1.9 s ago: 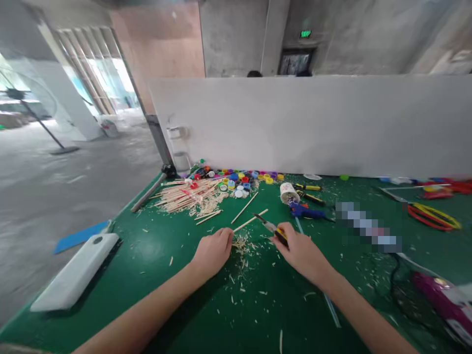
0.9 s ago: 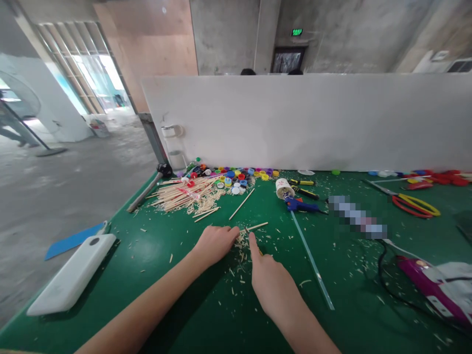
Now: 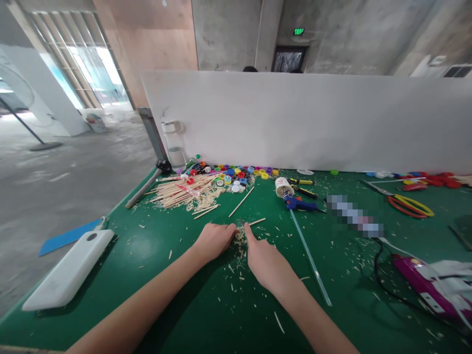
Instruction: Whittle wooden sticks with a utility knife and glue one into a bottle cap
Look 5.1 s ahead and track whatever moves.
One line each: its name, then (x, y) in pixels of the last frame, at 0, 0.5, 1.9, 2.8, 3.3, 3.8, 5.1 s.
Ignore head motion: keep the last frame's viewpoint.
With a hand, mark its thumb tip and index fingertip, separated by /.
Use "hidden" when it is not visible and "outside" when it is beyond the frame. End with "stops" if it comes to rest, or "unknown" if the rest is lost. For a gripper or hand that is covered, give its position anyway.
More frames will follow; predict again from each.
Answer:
yellow utility knife: hidden hidden (250, 235) (249, 236) (248, 237) (248, 237) (254, 246)

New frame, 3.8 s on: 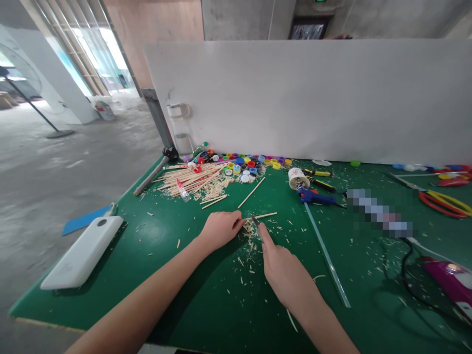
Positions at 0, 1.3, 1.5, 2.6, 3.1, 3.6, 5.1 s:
yellow utility knife: (259, 230) (266, 241) (267, 242) (258, 229) (267, 240) hidden (260, 234)
right hand: (269, 253)/(261, 225) (269, 251)/(260, 220) (271, 247)/(258, 218) (264, 246)/(258, 219) (262, 231)/(252, 211) (269, 251)/(256, 219) (272, 258)/(260, 223)

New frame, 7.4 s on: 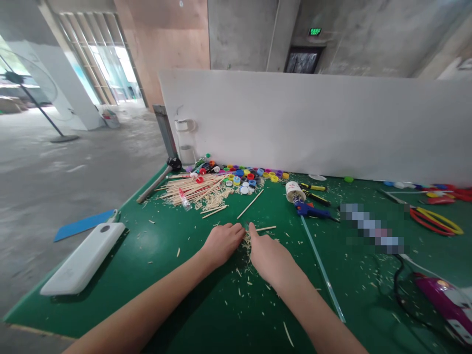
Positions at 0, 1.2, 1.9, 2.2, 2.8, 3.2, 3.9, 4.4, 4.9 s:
yellow utility knife: hidden hidden (255, 239) (256, 242) (265, 256) (252, 233) (255, 236) (263, 252) (255, 235)
left hand: (238, 236)/(239, 237) (233, 239)/(238, 238) (238, 235)/(240, 233) (235, 236)/(238, 236) (236, 239)/(240, 238) (239, 230)/(235, 230) (238, 233)/(235, 234) (237, 235)/(238, 236) (238, 228)/(236, 228)
right hand: (262, 247)/(253, 224) (265, 253)/(254, 227) (260, 250)/(255, 226) (267, 272)/(259, 236) (261, 245)/(253, 224) (256, 242)/(251, 221) (261, 254)/(255, 228) (257, 240)/(250, 222) (262, 255)/(255, 225)

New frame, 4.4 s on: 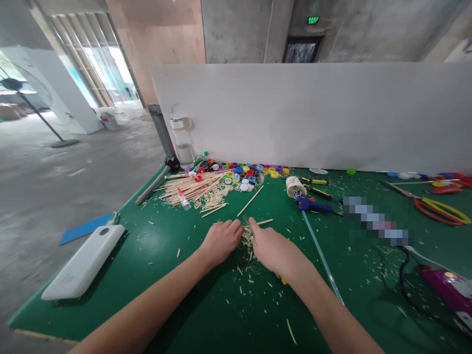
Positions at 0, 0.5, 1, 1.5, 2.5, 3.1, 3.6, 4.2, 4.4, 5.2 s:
thin wooden stick: (249, 226) (249, 223) (249, 224) (253, 228) (239, 222) (239, 226) (242, 224) (251, 230) (255, 237) (253, 225)
yellow utility knife: (265, 249) (256, 232) (265, 225) (275, 217) (246, 193) stops
yellow and black pliers: (313, 186) (313, 186) (313, 186) (313, 186) (313, 186) (313, 186) (313, 186) (313, 185) (311, 185) (347, 162)
left hand: (237, 233)/(238, 234) (238, 226)/(236, 226) (234, 230)/(237, 229) (243, 230)/(239, 229) (236, 223)/(227, 226) (237, 227)/(227, 231) (236, 226)/(231, 230) (240, 230)/(235, 236) (243, 235)/(237, 240) (238, 227)/(239, 228)
right hand: (257, 238)/(250, 219) (263, 252)/(255, 223) (261, 249)/(253, 221) (265, 205)/(261, 193) (246, 223)/(247, 228) (247, 228)/(249, 232) (253, 221)/(250, 220) (306, 182)/(306, 178) (306, 183)/(307, 179) (344, 159)/(345, 160)

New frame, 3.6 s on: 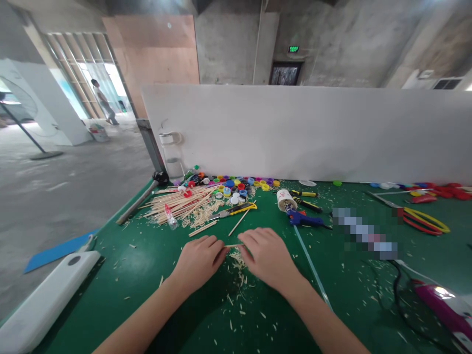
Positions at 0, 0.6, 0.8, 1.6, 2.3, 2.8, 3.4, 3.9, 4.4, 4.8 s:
thin wooden stick: (232, 246) (243, 252) (247, 260) (243, 246) (233, 213) (251, 211) (246, 212) stops
yellow and black pliers: (303, 199) (303, 198) (302, 198) (334, 176) (287, 250) (262, 251) (249, 242) stops
left hand: (226, 248)/(221, 252) (230, 252)/(225, 259) (233, 258)/(228, 263) (228, 250)/(230, 249) (214, 225)/(213, 229) (233, 216)/(225, 227) (231, 215)/(223, 228) (231, 216)/(221, 231) stops
right hand: (244, 243)/(241, 240) (297, 195)/(297, 192) (296, 196)/(297, 192) (330, 174)/(331, 174) (281, 277)/(273, 237) (251, 267)/(248, 239) (240, 256)/(239, 239) (241, 257)/(239, 239) (239, 255)/(239, 240) (238, 251)/(238, 236)

